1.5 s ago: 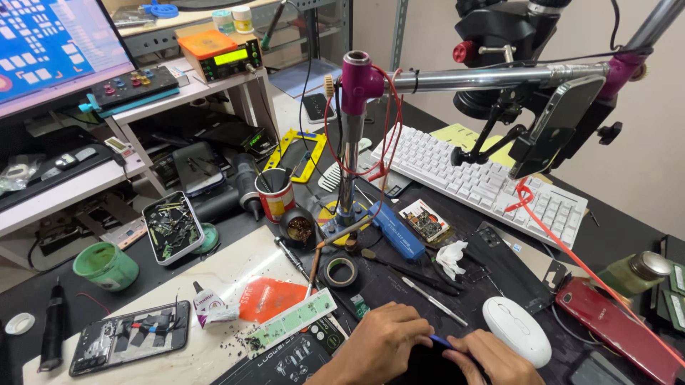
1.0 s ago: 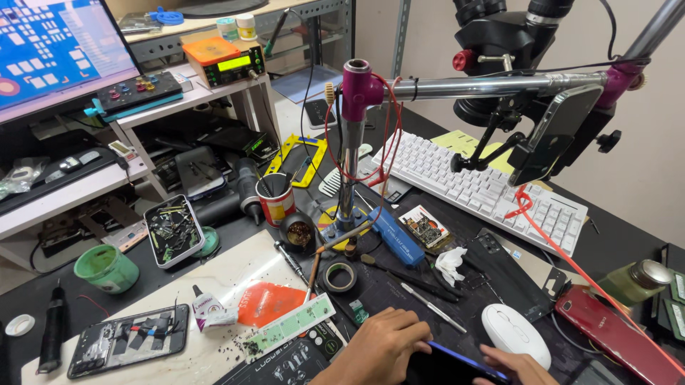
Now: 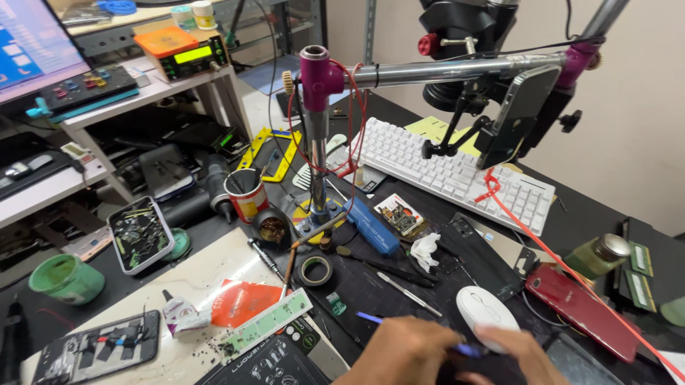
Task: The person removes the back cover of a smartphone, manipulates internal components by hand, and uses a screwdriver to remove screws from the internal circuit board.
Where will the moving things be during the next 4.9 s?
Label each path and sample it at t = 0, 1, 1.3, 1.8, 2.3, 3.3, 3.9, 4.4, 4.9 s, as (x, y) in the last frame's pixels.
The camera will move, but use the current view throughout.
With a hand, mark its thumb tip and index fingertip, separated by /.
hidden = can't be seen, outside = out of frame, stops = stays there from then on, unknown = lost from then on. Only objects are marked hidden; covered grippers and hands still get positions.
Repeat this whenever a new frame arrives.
blue smartphone with open back: (433, 348) (421, 314) (418, 311) (414, 321) (410, 331) (435, 346) (424, 350) (439, 350) (443, 329)
left hand: (439, 352)/(452, 344) (410, 311)/(418, 302) (402, 304)/(404, 294) (398, 313)/(396, 294) (394, 315)/(389, 299) (410, 332)/(405, 324) (413, 356)/(431, 344) (422, 351)/(429, 287) (399, 302)/(415, 301)
right hand: (469, 361)/(486, 335) (444, 324)/(450, 309) (430, 326)/(443, 282) (426, 334)/(432, 314) (422, 330)/(430, 318) (469, 351)/(467, 336) outside/(457, 346) (476, 361)/(475, 347) (455, 384)/(469, 352)

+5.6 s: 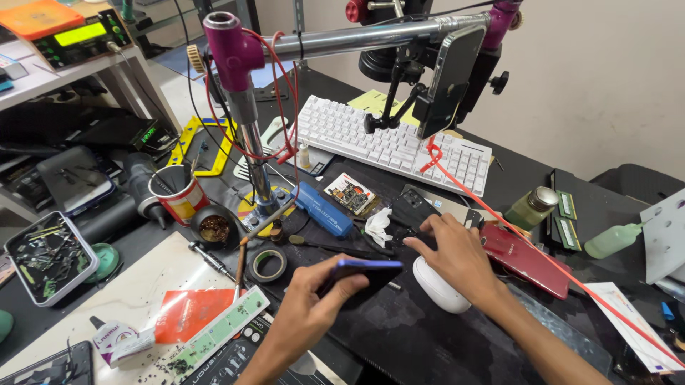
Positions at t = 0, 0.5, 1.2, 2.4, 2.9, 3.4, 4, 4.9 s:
blue smartphone with open back: (361, 280) (368, 284) (376, 312) (367, 314) (372, 319) (355, 311) (356, 301) (366, 300)
left hand: (363, 279)/(366, 273) (371, 295)/(376, 278) (384, 302)/(383, 297) (376, 289)/(384, 289) (381, 300)/(389, 301) (368, 287)/(376, 290) (368, 293)/(373, 289) (373, 299)/(376, 289)
right hand: (408, 244)/(427, 233) (405, 242)/(422, 232) (426, 258)/(409, 252) (412, 263)/(418, 242) (398, 270)/(396, 256) (382, 279)/(366, 268) (380, 290)/(376, 270) (387, 295)/(388, 273)

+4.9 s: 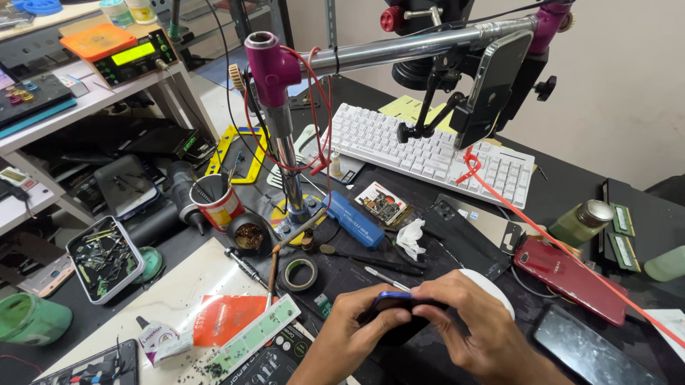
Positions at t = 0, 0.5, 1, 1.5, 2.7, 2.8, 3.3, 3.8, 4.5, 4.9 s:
blue smartphone with open back: (398, 317) (394, 310) (404, 307) (355, 270) (371, 306) (353, 304) (186, 363) (161, 373) (195, 367) (287, 347)
green and white screw holder strip: (250, 337) (250, 337) (250, 337) (250, 337) (250, 337) (250, 337) (250, 337) (229, 341) (350, 310) (362, 315)
left hand: (406, 316)/(409, 305) (410, 323)/(415, 312) (404, 320)/(409, 316) (348, 270)/(352, 256) (363, 279)/(384, 273) (351, 285)/(362, 275) (180, 349)/(200, 333) (150, 364)/(169, 344) (188, 351)/(207, 334) (283, 326)/(296, 314)
right hand: (420, 313)/(422, 290) (416, 311)/(409, 291) (433, 310)/(390, 288) (387, 314)/(390, 276) (439, 369)/(425, 355) (439, 356)/(435, 344) (336, 340)/(333, 322) (238, 354)/(214, 332) (349, 330)/(338, 299) (367, 339)/(355, 300)

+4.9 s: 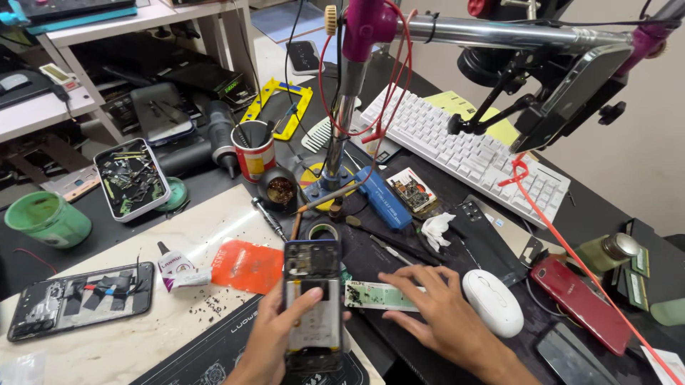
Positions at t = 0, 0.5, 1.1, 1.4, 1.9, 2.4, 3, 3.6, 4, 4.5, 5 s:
blue smartphone with open back: (314, 308) (339, 306) (343, 308) (343, 308) (348, 313) stops
green and white screw holder strip: (387, 296) (404, 295) (399, 295) (399, 294) (405, 299) stops
left hand: (316, 287)/(326, 279) (345, 294)/(355, 282) (349, 293)/(358, 285) (349, 292)/(358, 285) (355, 297)/(364, 289) (356, 299)/(365, 290) (358, 307)/(367, 294) (358, 302)/(365, 291) (358, 302)/(365, 293) (358, 304)/(367, 295) (355, 301)/(363, 287)
right hand: (390, 320)/(386, 280) (396, 318)/(379, 302) (400, 326)/(377, 305) (404, 329)/(381, 308) (414, 327)/(393, 304) (406, 331)/(384, 308) (412, 351)/(393, 320) (424, 324)/(398, 293) (417, 314)/(399, 288) (420, 339)/(398, 307) (425, 316)/(413, 287)

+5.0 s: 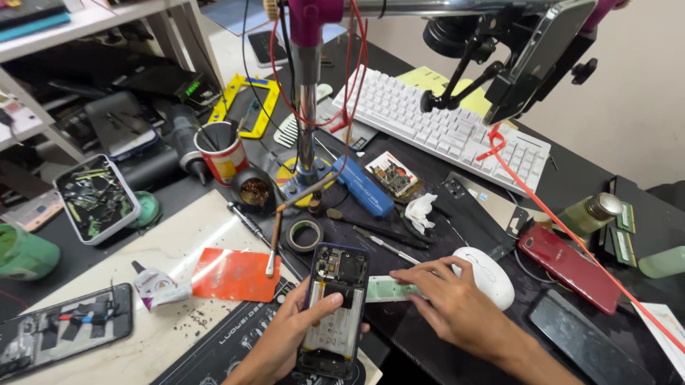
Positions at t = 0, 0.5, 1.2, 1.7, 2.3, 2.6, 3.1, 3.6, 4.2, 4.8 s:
blue smartphone with open back: (333, 311) (331, 312) (332, 310) (329, 311) (326, 309) (338, 324) (352, 315) (352, 313) (328, 317) (331, 320)
green and white screw holder strip: (396, 288) (394, 279) (391, 273) (386, 271) (385, 268) (373, 268) stops
black and silver precision screwdriver: (248, 224) (248, 224) (248, 224) (248, 224) (248, 224) (248, 224) (239, 218) (285, 191) (428, 281) (420, 276)
left hand: (337, 297)/(347, 281) (336, 297)/(345, 282) (336, 301)/(346, 285) (333, 300)/(342, 285) (329, 296)/(339, 284) (342, 326)/(358, 303) (347, 335)/(366, 297) (347, 332)/(356, 285) (336, 307)/(330, 259) (347, 317)/(351, 297)
right hand: (411, 301)/(396, 275) (403, 300)/(389, 274) (408, 315)/(382, 290) (402, 300)/(386, 281) (395, 298)/(393, 286) (345, 240)/(359, 237) (240, 238)/(242, 214) (290, 213)/(281, 183) (422, 298)/(422, 274) (413, 294)/(416, 268)

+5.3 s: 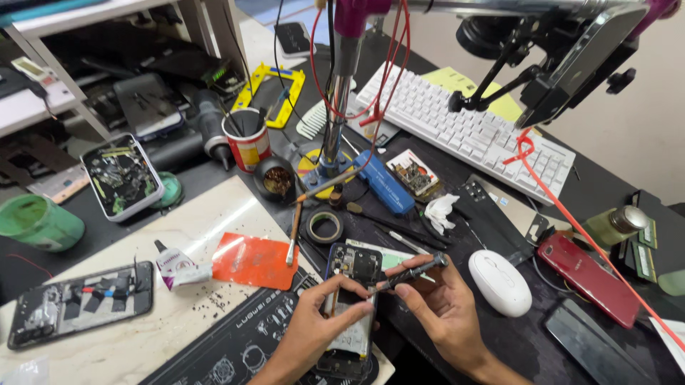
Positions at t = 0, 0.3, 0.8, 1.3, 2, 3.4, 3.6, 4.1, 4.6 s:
blue smartphone with open back: (348, 308) (348, 301) (349, 295) (349, 304) (352, 306) (368, 317) (368, 318) (368, 319) (367, 325)
black and silver precision screwdriver: (409, 274) (406, 276) (406, 271) (407, 269) (428, 279) (387, 288) (384, 288) stops
left hand: (368, 308)/(369, 299) (364, 304)/(361, 300) (361, 297)/(359, 301) (363, 302)/(350, 254) (372, 286)/(359, 245) (377, 303)/(372, 272) (375, 303)/(368, 270) stops
right hand: (403, 289)/(407, 264) (400, 292)/(405, 263) (398, 289)/(403, 262) (401, 286)/(403, 252) (421, 299)/(466, 271) (387, 307)/(405, 285) (384, 307)/(399, 286) (383, 308)/(403, 289) (381, 311)/(400, 291)

